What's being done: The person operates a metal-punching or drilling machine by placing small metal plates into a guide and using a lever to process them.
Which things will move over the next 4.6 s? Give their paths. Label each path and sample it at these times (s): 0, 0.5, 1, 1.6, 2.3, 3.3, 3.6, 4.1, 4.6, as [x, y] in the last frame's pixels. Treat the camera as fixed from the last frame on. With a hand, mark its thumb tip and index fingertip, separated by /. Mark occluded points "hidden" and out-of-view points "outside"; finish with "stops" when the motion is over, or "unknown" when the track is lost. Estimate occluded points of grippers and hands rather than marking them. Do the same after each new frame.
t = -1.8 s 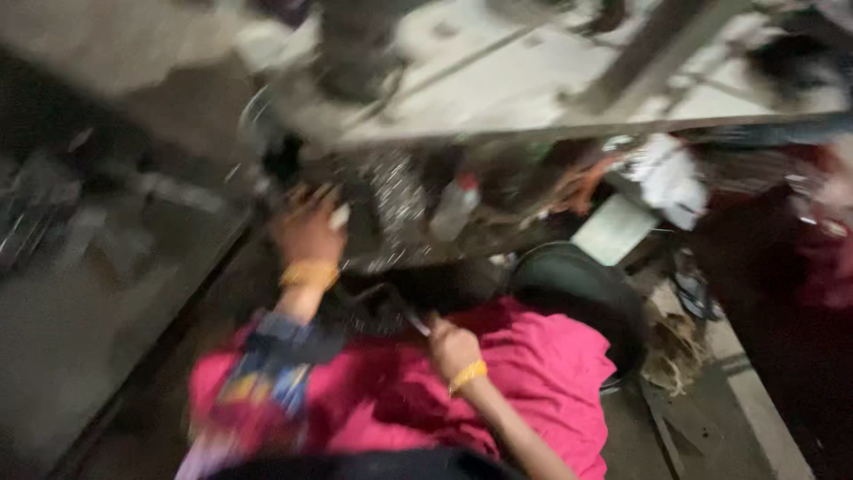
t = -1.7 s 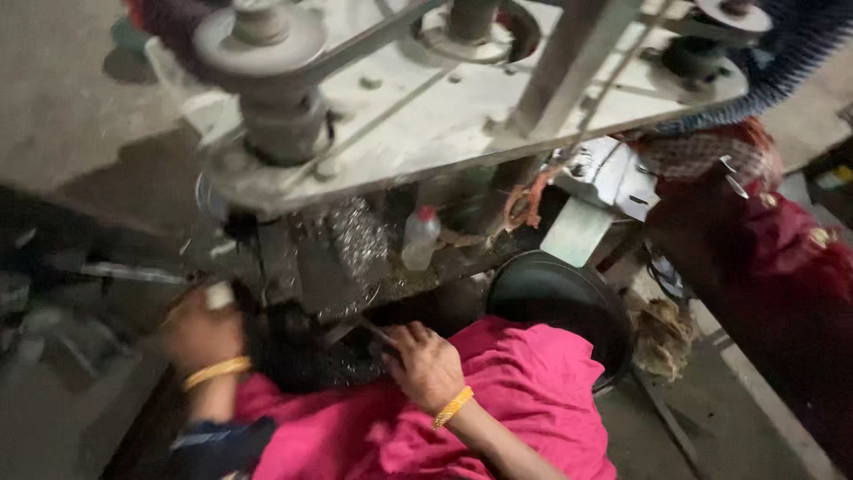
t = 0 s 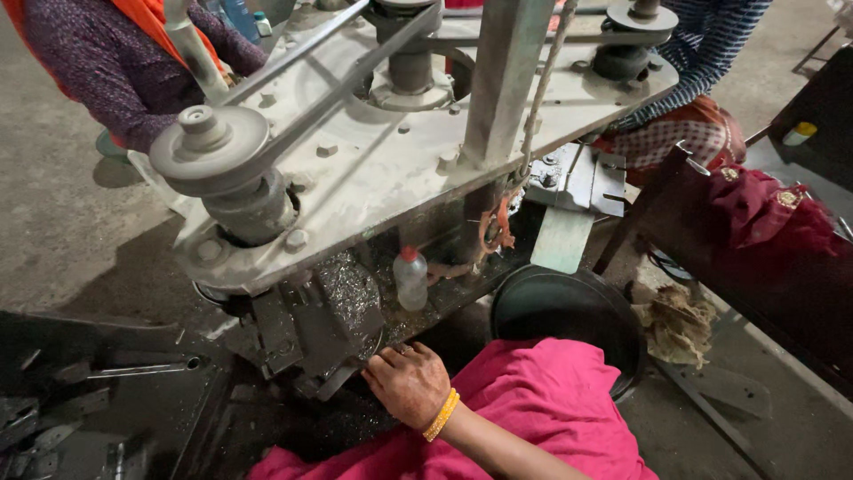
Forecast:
bent metal lever handle: [357, 363] [359, 362] [359, 363] hidden hidden [363, 364] [392, 386] [397, 374] [392, 379]
dark metal hinge plate: hidden hidden hidden [322, 382] [369, 374] [288, 315] [283, 319] [279, 312] [273, 309]
right hand: [365, 374]/[378, 370] [365, 374]/[376, 367] [365, 374]/[376, 367] [348, 393]/[358, 350] [369, 362]/[370, 326] [383, 369]/[394, 367] [421, 391]/[419, 381] [419, 394]/[431, 389] [413, 396]/[422, 386]

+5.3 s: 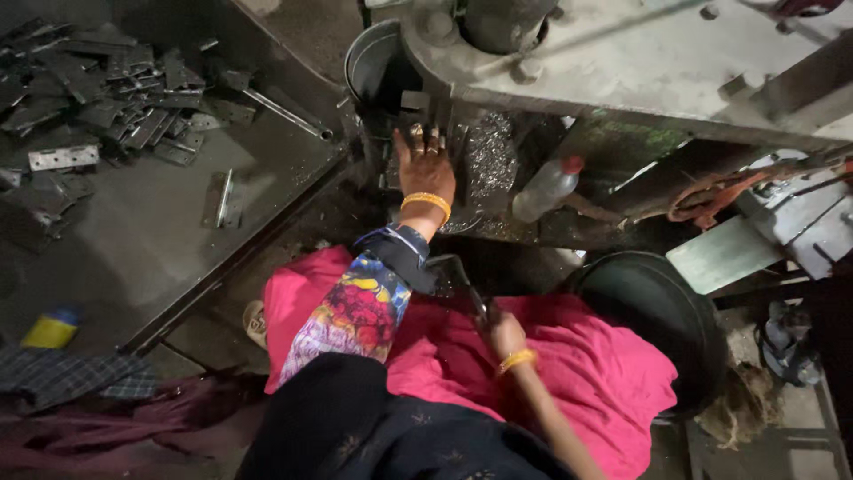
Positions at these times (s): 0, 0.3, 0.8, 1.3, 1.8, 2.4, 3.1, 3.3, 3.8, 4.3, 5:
bent metal lever handle: [469, 287] [471, 271] [483, 260] [480, 256] [482, 250] [479, 256] [474, 279] [471, 269] [471, 270] [472, 287] [470, 289]
dark metal hinge plate: [429, 131] [429, 145] [451, 174] [441, 188] [439, 184] [429, 160] [432, 157] [433, 160] [435, 155] [435, 152] [431, 138]
left hand: [442, 163]/[441, 136] [447, 178]/[440, 150] [461, 201]/[457, 182] [461, 226]/[450, 194] [465, 221]/[442, 193] [447, 202]/[441, 167] [447, 196]/[441, 169] [445, 195]/[441, 169] [448, 192]/[443, 172] [444, 181]/[444, 160] [441, 176]/[444, 148]
right hand: [483, 315]/[490, 313] [484, 300]/[497, 294] [490, 269]/[502, 271] [486, 271]/[503, 270] [482, 273]/[501, 263] [469, 282]/[498, 276] [494, 303]/[499, 303] [482, 298]/[498, 294] [490, 306]/[500, 302] [482, 310]/[496, 309] [478, 319]/[495, 320]

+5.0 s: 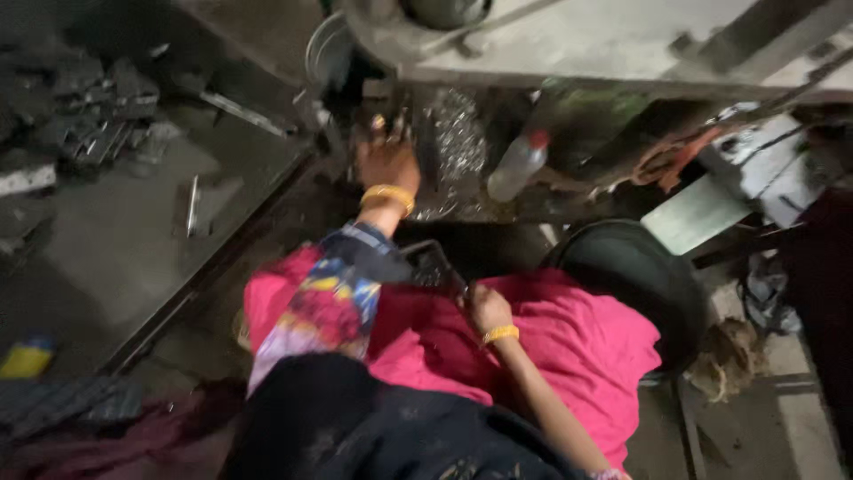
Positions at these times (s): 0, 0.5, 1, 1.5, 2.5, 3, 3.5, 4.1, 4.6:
bent metal lever handle: [450, 271] [445, 251] [452, 254] [456, 253] [443, 256] [443, 266] [438, 263] [434, 265] [434, 258]
dark metal hinge plate: [192, 207] [198, 205] [211, 202] [251, 186] [391, 158] [385, 149] [389, 146] stops
left hand: [407, 161]/[407, 132] [207, 207]/[167, 194] [217, 208]/[187, 208] [243, 194]/[238, 170] [400, 191]/[400, 164] [401, 191]/[397, 172] [401, 186]/[392, 158] [398, 181]/[392, 152] [396, 174]/[393, 149]
right hand: [461, 299]/[477, 299] [457, 266]/[470, 262] [461, 278]/[473, 264] [458, 276]/[474, 265] [446, 283]/[466, 269] [463, 298]/[469, 290] [445, 293]/[459, 294] [441, 289]/[460, 287] [446, 280]/[459, 275]

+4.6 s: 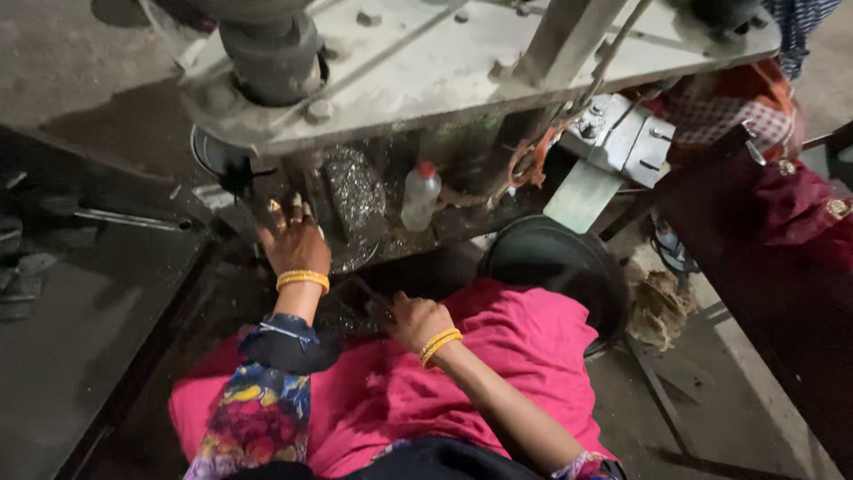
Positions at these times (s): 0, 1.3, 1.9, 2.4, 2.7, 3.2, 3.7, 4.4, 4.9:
bent metal lever handle: [375, 296] [369, 294] [374, 305] [395, 310] [369, 309] [371, 296] [370, 287] [383, 291] [381, 291]
dark metal hinge plate: [296, 204] [292, 201] [286, 196] [287, 187] [308, 251] [306, 210] [290, 216] [292, 207] [290, 198]
left hand: [313, 228]/[304, 205] [310, 226]/[300, 202] [304, 220]/[299, 196] [308, 212]/[299, 189] [353, 280]/[324, 251] [322, 224]/[320, 223] [333, 247]/[304, 226] [325, 232]/[307, 212] [313, 226]/[305, 198]
right hand: [392, 314]/[403, 305] [380, 318]/[395, 297] [391, 325]/[395, 303] [412, 336]/[419, 325] [381, 325]/[393, 297] [382, 313]/[391, 289] [378, 317]/[394, 288] [403, 321]/[422, 313] [409, 313]/[415, 301]

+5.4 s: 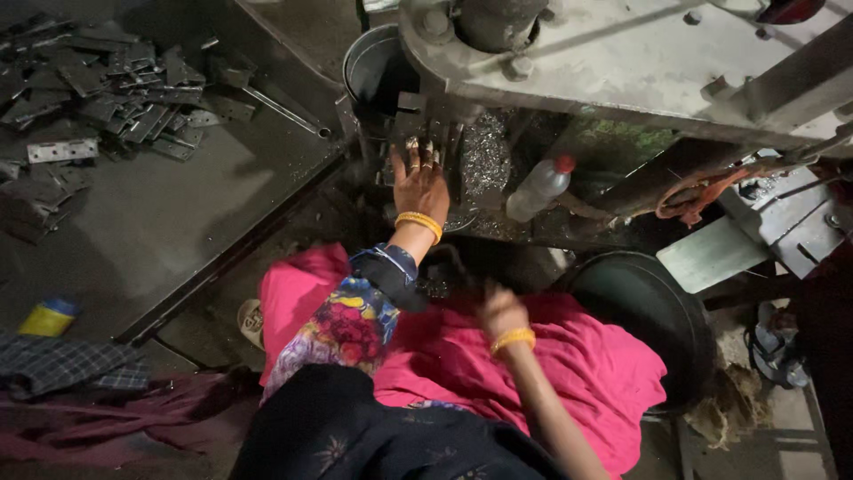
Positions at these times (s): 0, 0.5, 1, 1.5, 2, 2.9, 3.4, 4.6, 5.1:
bent metal lever handle: [464, 271] [466, 278] [466, 280] [461, 249] [468, 232] [473, 242] [474, 247] [473, 275] [478, 273]
dark metal hinge plate: [425, 145] [424, 138] [424, 129] [313, 152] hidden hidden hidden hidden hidden
bunch of metal hinge plates: hidden hidden hidden hidden [202, 72] [205, 165] [242, 179] [243, 189] [243, 189]
dark metal hinge plate: hidden hidden hidden hidden hidden hidden hidden [275, 115] [355, 55]
left hand: [437, 177]/[435, 152] [435, 174]/[436, 147] [440, 157]/[437, 132] [327, 168]/[312, 143] [235, 100]/[235, 78] [259, 216]/[259, 173] [255, 182]/[231, 167] [269, 133]/[257, 107] [356, 116]/[371, 86]
right hand: [470, 303]/[487, 294] [469, 307]/[486, 305] [477, 305]/[488, 304] [477, 252]/[502, 253] [487, 235]/[510, 225] [489, 249]/[512, 246] [490, 250]/[514, 244] [474, 302]/[493, 285] [478, 299]/[496, 285]

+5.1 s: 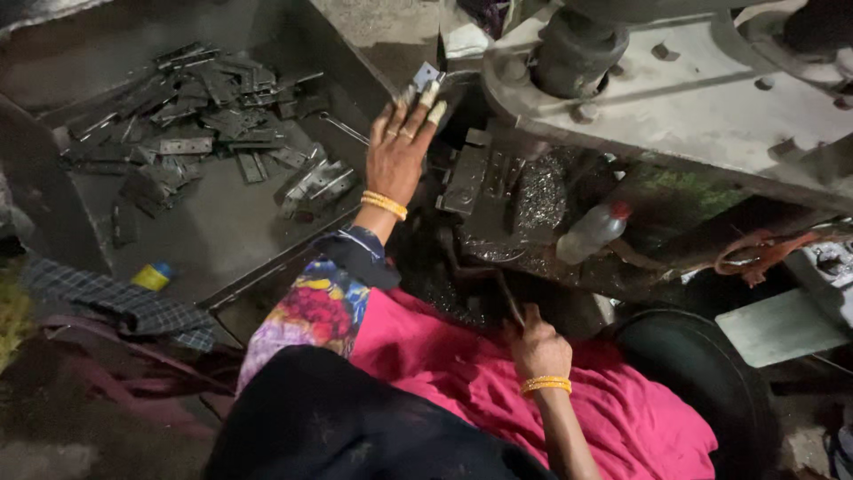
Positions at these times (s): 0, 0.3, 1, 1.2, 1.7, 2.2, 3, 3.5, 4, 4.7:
bent metal lever handle: [510, 299] [508, 304] [506, 305] [507, 307] [504, 305] [503, 305] [506, 294] [503, 300] [501, 300] [499, 316]
dark metal hinge plate: [422, 88] [421, 86] [395, 85] [398, 104] [413, 87] [422, 124] [474, 191] [475, 189] [476, 179] [478, 167]
left hand: [415, 139]/[432, 115] [419, 144]/[437, 114] [391, 147]/[411, 103] [398, 143]/[411, 116] [417, 145]/[429, 120] [418, 157]/[437, 123] [488, 228]/[479, 198] [491, 217]/[486, 190] [482, 200]/[481, 181] [490, 188]/[489, 173]
right hand: [508, 323]/[527, 313] [504, 327]/[525, 317] [504, 332]/[526, 321] [503, 332]/[524, 324] [502, 334]/[526, 320] [502, 334]/[523, 325] [507, 316]/[527, 311] [512, 328]/[529, 328] [520, 318]/[523, 326] [509, 345]/[516, 345]

